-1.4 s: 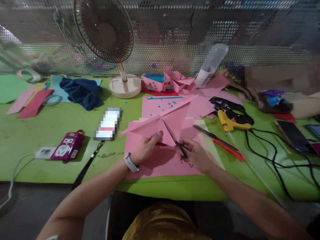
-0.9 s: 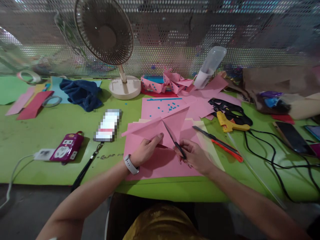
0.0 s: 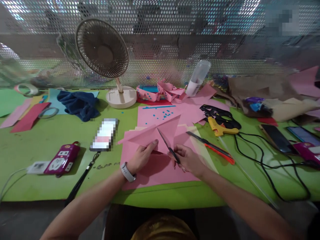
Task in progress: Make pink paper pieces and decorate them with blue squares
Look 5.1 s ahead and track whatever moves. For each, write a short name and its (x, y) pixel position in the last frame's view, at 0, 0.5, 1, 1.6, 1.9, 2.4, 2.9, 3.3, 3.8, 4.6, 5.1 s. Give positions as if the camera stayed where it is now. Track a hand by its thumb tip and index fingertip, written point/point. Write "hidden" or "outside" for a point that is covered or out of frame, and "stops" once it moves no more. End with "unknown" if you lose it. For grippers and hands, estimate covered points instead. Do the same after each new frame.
black-handled scissors: (170, 148) (245, 107) (200, 107) (196, 115) stops
folded pink paper piece: (154, 133) (147, 129) (150, 131) (153, 132) (161, 140) (164, 151) stops
left hand: (159, 141)/(154, 152) (151, 133)/(146, 142) (152, 136)/(150, 143) (153, 137)/(152, 140) (158, 143)/(160, 145) (165, 146)/(163, 140) (161, 142)/(162, 141) (161, 140)/(162, 140) (161, 141)/(162, 141) (161, 142)/(162, 143) (162, 142)/(161, 143)
right hand: (166, 154)/(172, 155) (237, 118)/(230, 123) (197, 110)/(202, 114) (207, 107)/(209, 95) (179, 147)/(169, 145) (177, 153)/(172, 152) (171, 142)/(174, 150) (181, 154)/(174, 145) (180, 154)/(173, 145) (172, 146)/(175, 149) (171, 147)/(175, 149)

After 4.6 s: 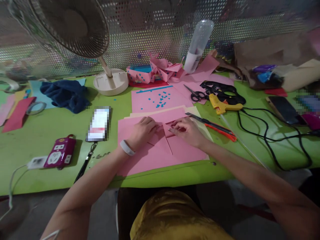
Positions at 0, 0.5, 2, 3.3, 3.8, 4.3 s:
left hand: (158, 126)/(159, 127) (159, 127)/(158, 128) (158, 140)/(162, 132) (167, 150)/(165, 132) stops

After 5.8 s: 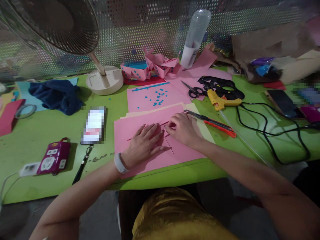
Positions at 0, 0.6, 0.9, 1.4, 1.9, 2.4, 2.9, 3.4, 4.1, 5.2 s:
folded pink paper piece: (163, 131) (162, 132) (164, 132) (168, 131) (168, 129) (165, 129) (165, 130) (167, 130) (167, 133) (157, 133)
left hand: (166, 150)/(164, 133) (167, 149)/(165, 133) (167, 151)/(166, 132) (173, 158)/(172, 131) (176, 159)/(171, 137) (177, 163)/(170, 136) (176, 163)/(169, 137) (176, 163)/(170, 139) (169, 139)/(157, 145) (148, 137)/(155, 125)
right hand: (167, 125)/(170, 127) (167, 149)/(163, 130) (173, 153)/(166, 129) (174, 152)/(166, 130) (174, 152)/(167, 130) (176, 129)/(178, 131) (169, 137)/(177, 137) (176, 132)/(185, 131) (171, 137)/(182, 134) (160, 136)/(164, 137)

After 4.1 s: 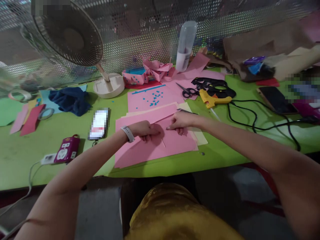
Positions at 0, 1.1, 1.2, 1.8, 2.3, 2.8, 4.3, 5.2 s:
folded pink paper piece: (160, 129) (152, 129) (152, 129) (152, 129) (152, 128) stops
left hand: (162, 134)/(151, 139) (144, 133)/(151, 122) (146, 131)/(150, 122) (144, 131)/(151, 123) (157, 154)/(153, 134) (157, 153)/(154, 132) unknown
right hand: (164, 132)/(174, 130) (154, 131)/(158, 133) (153, 130)/(158, 133) (152, 143)/(151, 134) (155, 136)/(152, 129) (164, 134)/(159, 127) (165, 136)/(159, 129) (162, 141)/(157, 133)

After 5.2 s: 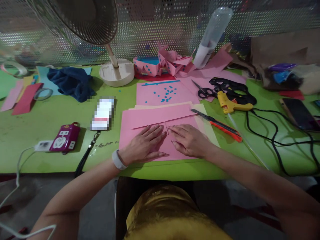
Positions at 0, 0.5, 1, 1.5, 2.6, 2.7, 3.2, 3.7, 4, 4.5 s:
left hand: (165, 157)/(168, 133) (165, 155)/(168, 131) (165, 157)/(167, 132) (156, 158)/(163, 138) (169, 137)/(161, 143) (169, 137)/(161, 142) (164, 139)/(155, 143) (154, 127)/(149, 128) (161, 120)/(159, 118) (162, 119)/(162, 119)
right hand: (173, 142)/(167, 133) (174, 141)/(167, 133) (171, 145)/(166, 134) (170, 144)/(168, 135) (168, 134)/(169, 132) (167, 135)/(169, 131) (168, 135)/(169, 132) (172, 125)/(172, 124) (175, 120)/(172, 119) (169, 115)/(163, 117)

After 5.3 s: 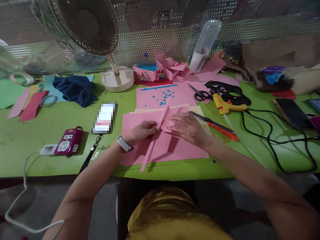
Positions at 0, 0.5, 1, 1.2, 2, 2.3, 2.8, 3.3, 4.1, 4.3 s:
left hand: (164, 131)/(157, 132) (157, 135)/(162, 133) (157, 137)/(162, 132) (157, 137)/(162, 132) (166, 152)/(166, 132) (167, 151)/(167, 132) stops
right hand: (173, 130)/(167, 130) (169, 134)/(167, 133) (167, 128)/(169, 130) (167, 128)/(168, 129) (169, 128)/(169, 130) (168, 128)/(169, 129) (169, 127)/(169, 126) (174, 122)/(171, 121) (167, 134)/(175, 135) (172, 131)/(179, 133)

